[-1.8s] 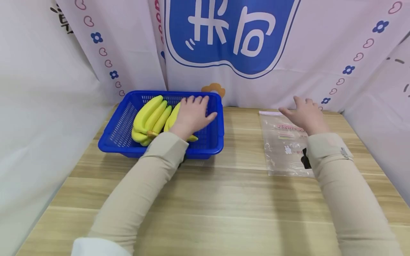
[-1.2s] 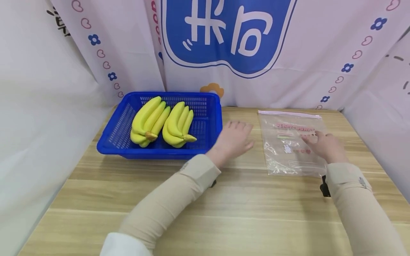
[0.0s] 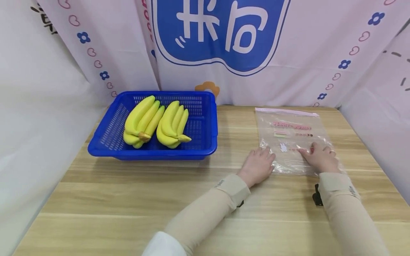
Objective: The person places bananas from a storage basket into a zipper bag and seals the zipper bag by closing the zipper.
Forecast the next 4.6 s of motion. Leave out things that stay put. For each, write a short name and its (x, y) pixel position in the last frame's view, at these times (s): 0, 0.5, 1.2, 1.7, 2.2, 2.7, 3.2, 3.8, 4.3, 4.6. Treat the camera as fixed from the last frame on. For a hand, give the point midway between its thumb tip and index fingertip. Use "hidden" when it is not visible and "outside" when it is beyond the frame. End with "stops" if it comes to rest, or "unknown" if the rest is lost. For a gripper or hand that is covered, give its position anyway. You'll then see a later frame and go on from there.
clear zipper bag with pink zipper: (293, 140) (292, 141) (289, 142) (287, 143) (283, 141) (281, 142) (280, 142) (279, 145) stops
left hand: (268, 161) (268, 161) (269, 167) (266, 165) (266, 166) (257, 160) (256, 157) stops
right hand: (300, 146) (301, 145) (297, 144) (294, 143) (289, 141) (287, 143) (287, 145) (287, 147) stops

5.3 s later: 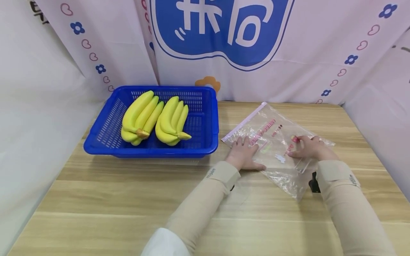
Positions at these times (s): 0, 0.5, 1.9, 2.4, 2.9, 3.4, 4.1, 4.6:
clear zipper bag with pink zipper: (279, 145) (278, 143) (273, 139) (273, 139) (272, 138) (269, 137) stops
left hand: (256, 155) (252, 151) (249, 152) (249, 150) (250, 151) (250, 152) (249, 148) (231, 140)
right hand: (288, 146) (289, 144) (283, 146) (281, 149) (281, 145) (280, 144) stops

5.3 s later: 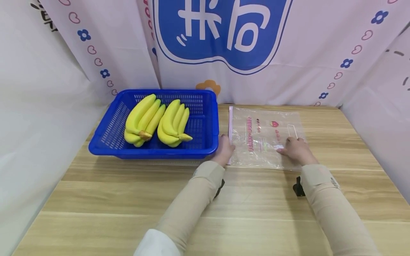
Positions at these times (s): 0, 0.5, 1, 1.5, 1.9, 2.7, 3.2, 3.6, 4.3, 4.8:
clear zipper bag with pink zipper: (267, 137) (267, 137) (270, 137) (272, 137) (275, 137) (280, 136) (275, 126) (269, 119) (263, 116) (260, 111)
left hand: (225, 143) (227, 140) (231, 136) (235, 133) (239, 131) (247, 137) (246, 131) (242, 128) (233, 112) (230, 107)
right hand: (277, 144) (274, 143) (263, 138) (252, 138) (245, 136) (258, 131) (262, 123) (268, 113) (273, 109) (273, 102)

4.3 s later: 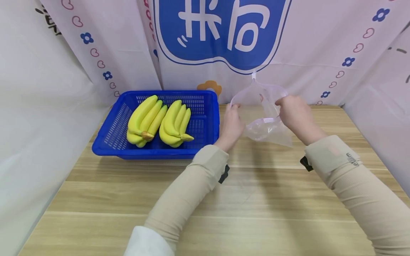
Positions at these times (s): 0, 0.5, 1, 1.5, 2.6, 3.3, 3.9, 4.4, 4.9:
clear zipper bag with pink zipper: (264, 115) (261, 110) (260, 116) (260, 115) (260, 118) (259, 112) (256, 118) (261, 117) (264, 120)
left hand: (234, 111) (230, 107) (227, 105) (227, 104) (226, 107) (222, 103) (219, 100) (196, 95) (170, 105)
right hand: (274, 108) (274, 101) (275, 103) (276, 105) (274, 97) (277, 96) (271, 96) (277, 98) (280, 101)

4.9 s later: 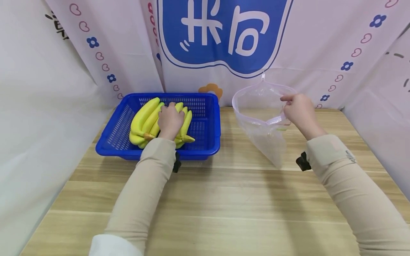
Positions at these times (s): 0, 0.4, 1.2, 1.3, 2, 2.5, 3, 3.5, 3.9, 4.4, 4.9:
bunch of yellow bananas: (178, 126) (178, 125) (179, 124) (179, 124) (181, 122) (180, 117) (180, 101) (193, 85) (209, 80) (226, 83) (235, 91)
left hand: (172, 107) (168, 122) (166, 117) (166, 117) (167, 121) (164, 116) (163, 104) (175, 91) (187, 87) (202, 88) (212, 93)
right hand: (279, 104) (278, 105) (275, 106) (275, 106) (277, 106) (275, 107) (274, 108) stops

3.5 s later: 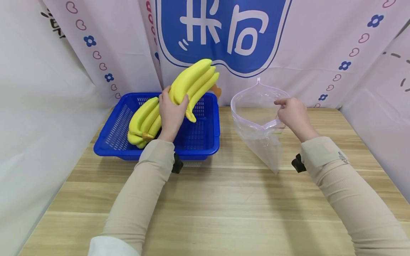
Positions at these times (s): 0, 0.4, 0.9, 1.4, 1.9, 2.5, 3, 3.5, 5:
bunch of yellow bananas: (193, 85) (208, 79) (226, 82) (235, 90) (238, 94) (241, 100) (242, 101) (242, 104) (258, 132)
left hand: (174, 90) (186, 86) (201, 88) (211, 92) (217, 93) (222, 96) (222, 97) (223, 97) (222, 103)
right hand: (273, 107) (272, 107) (271, 108) (271, 107) (270, 107) (267, 104) stops

